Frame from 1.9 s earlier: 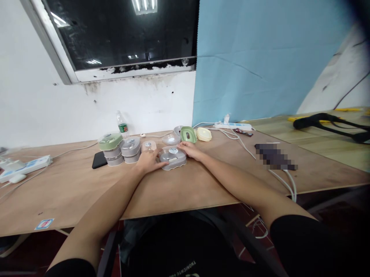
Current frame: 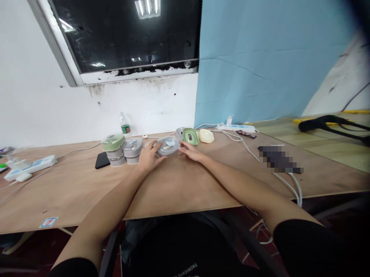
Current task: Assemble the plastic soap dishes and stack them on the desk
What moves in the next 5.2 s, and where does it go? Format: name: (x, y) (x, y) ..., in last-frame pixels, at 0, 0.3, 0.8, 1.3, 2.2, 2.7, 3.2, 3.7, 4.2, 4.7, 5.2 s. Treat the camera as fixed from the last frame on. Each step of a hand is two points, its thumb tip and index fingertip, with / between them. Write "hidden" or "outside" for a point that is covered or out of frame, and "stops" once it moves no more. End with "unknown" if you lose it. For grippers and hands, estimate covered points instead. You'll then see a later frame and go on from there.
grey soap dish: (168, 147) (154, 145) (153, 145) (151, 144) stops
clear plastic lid: (168, 143) (154, 141) (153, 142) (150, 140) stops
cream soap dish base: (206, 135) (206, 135) (206, 135) (205, 134) (196, 126) (176, 160) (176, 160) (174, 162) (174, 162) (177, 168) (178, 170)
green slotted soap dish tray: (190, 136) (190, 136) (190, 136) (190, 136) (190, 136) (190, 136) (187, 134) (173, 145) (175, 155) (175, 160) (178, 162)
left hand: (165, 157)/(162, 143) (157, 153)/(150, 141) (154, 151)/(150, 143) (155, 149)/(150, 143) (170, 164)/(171, 154) (172, 171)/(172, 165) (169, 168)/(172, 165) (164, 154)/(158, 140) (166, 156)/(164, 147) (164, 158)/(164, 154) (168, 160)/(169, 155)
right hand: (178, 149)/(176, 143) (176, 153)/(175, 147) (184, 143)/(184, 141) (203, 139)/(205, 135) (200, 134)/(202, 133) (180, 150)/(181, 150) (191, 142)/(190, 139) (183, 147)/(181, 138) (181, 147)/(178, 148) (178, 152)/(183, 158) (180, 157)/(182, 157)

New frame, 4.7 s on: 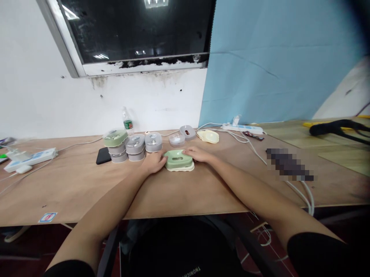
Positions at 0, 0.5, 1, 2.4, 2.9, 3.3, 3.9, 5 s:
green slotted soap dish tray: (179, 159) (181, 162) (178, 161) (178, 159) (178, 160) (179, 160) (178, 160) (169, 141)
clear plastic lid: (177, 139) (177, 139) (177, 139) (179, 139) (176, 142) (178, 153) (177, 155) (171, 138)
left hand: (167, 156)/(167, 152) (171, 158)/(172, 154) (169, 158)/(172, 156) (170, 159)/(168, 151) (168, 154)/(163, 141) (172, 162)/(171, 153) (173, 169)/(171, 157) (164, 152)/(163, 138)
right hand: (181, 151)/(187, 158) (183, 156)/(185, 157) (182, 153)/(182, 154) (184, 141)/(187, 140) (186, 138)/(188, 147) (184, 146)/(195, 154) (182, 153)/(190, 156) (187, 141)/(192, 150)

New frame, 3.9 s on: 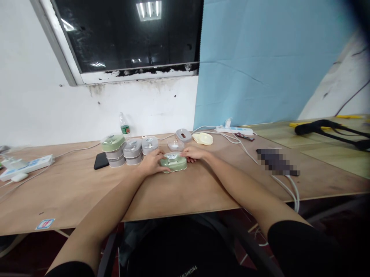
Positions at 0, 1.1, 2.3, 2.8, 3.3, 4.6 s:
green slotted soap dish tray: (174, 162) (165, 144) (131, 142) stops
clear plastic lid: (173, 157) (167, 141) (130, 137) stops
cream soap dish base: (203, 138) (203, 138) (202, 135) (199, 139) (192, 139) (178, 164)
left hand: (169, 171)/(168, 159) (161, 155)/(159, 142) (174, 170)/(175, 161) (175, 174)/(175, 165) (174, 174)/(173, 158) (171, 169)/(172, 164)
right hand: (178, 156)/(186, 158) (182, 144)/(188, 152) (198, 140)/(198, 139) (196, 148)/(198, 144) (200, 133)/(199, 139) (185, 145)/(186, 142)

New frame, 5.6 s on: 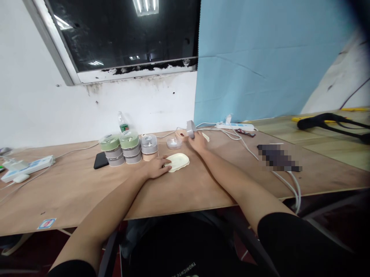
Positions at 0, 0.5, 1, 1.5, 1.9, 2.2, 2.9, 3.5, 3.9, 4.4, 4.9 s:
grey slotted soap dish tray: (191, 129) (175, 138) (173, 148) (176, 158) (175, 159) (175, 157) (175, 155) (175, 158) stops
clear plastic lid: (174, 142) (174, 142) (174, 142) (174, 142) (174, 142) (177, 143) (183, 140) (183, 138) (173, 145) (174, 154) (174, 154)
left hand: (171, 167)/(171, 162) (170, 161)/(159, 142) (167, 156)/(160, 143) (173, 170)/(170, 156) (172, 171)/(171, 157) (173, 169)/(171, 154) (173, 167)/(169, 151) (173, 169)/(167, 149) (168, 158)/(162, 142) (168, 163)/(168, 153) (170, 166)/(167, 155)
right hand: (189, 138)/(191, 136) (188, 144)/(182, 137) (187, 150)/(177, 145) (188, 149)/(181, 139) (182, 149)/(178, 141) (183, 148)/(182, 146) (188, 145)/(185, 143) (186, 138)/(190, 138) (183, 140)/(187, 145) (181, 146)/(189, 155) (180, 150)/(188, 156)

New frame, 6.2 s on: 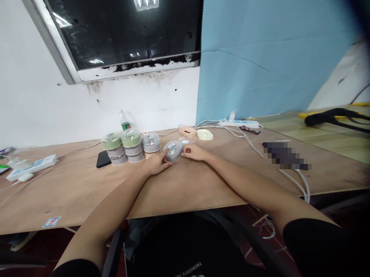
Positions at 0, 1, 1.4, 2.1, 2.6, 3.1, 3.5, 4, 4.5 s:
cream soap dish base: (205, 135) (205, 134) (206, 135) (209, 143) (199, 154) (199, 154) (186, 158) (181, 166) (181, 166)
clear plastic lid: (185, 142) (185, 142) (185, 142) (185, 142) (185, 131) (196, 138) (189, 128) (180, 143) (180, 160)
left hand: (171, 164)/(170, 149) (171, 165)/(171, 149) (172, 165)/(171, 150) (171, 165)/(171, 149) (172, 165)/(171, 150) (173, 164)/(169, 147) (178, 167)/(178, 155) (172, 158)/(170, 164) (170, 154)/(170, 149)
right hand: (181, 155)/(186, 155) (192, 145)/(195, 140) (195, 142)/(199, 138) (189, 147)/(190, 146) (189, 137)/(192, 137) (199, 139)/(201, 139) (190, 135)/(193, 136) (185, 137)/(180, 138) (178, 151)/(175, 153)

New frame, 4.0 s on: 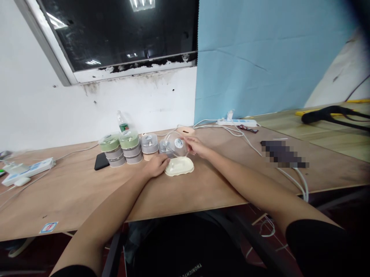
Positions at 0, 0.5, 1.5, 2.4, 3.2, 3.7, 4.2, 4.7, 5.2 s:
cream soap dish base: (180, 166) (180, 167) (178, 167) (188, 160) (186, 162) (180, 166) (178, 168) (177, 175) (177, 175)
clear plastic lid: (178, 144) (178, 161) (178, 161) (189, 154) (190, 147) stops
pink slotted soap dish tray: (186, 132) (186, 132) (186, 132) (186, 132) (185, 131) (197, 129) (190, 137) (180, 148) (174, 168)
left hand: (171, 159)/(169, 165) (169, 155)/(169, 150) (169, 158)/(169, 159) (177, 171)/(172, 155) (179, 171)/(177, 165) (177, 170)/(172, 167) (174, 166)/(173, 161) (166, 155)/(164, 143) (172, 161)/(175, 157)
right hand: (183, 137)/(178, 139) (177, 152)/(174, 154) (176, 156)/(177, 155) (184, 149)/(185, 149) (183, 135)/(187, 132) (199, 127)/(199, 130) unknown

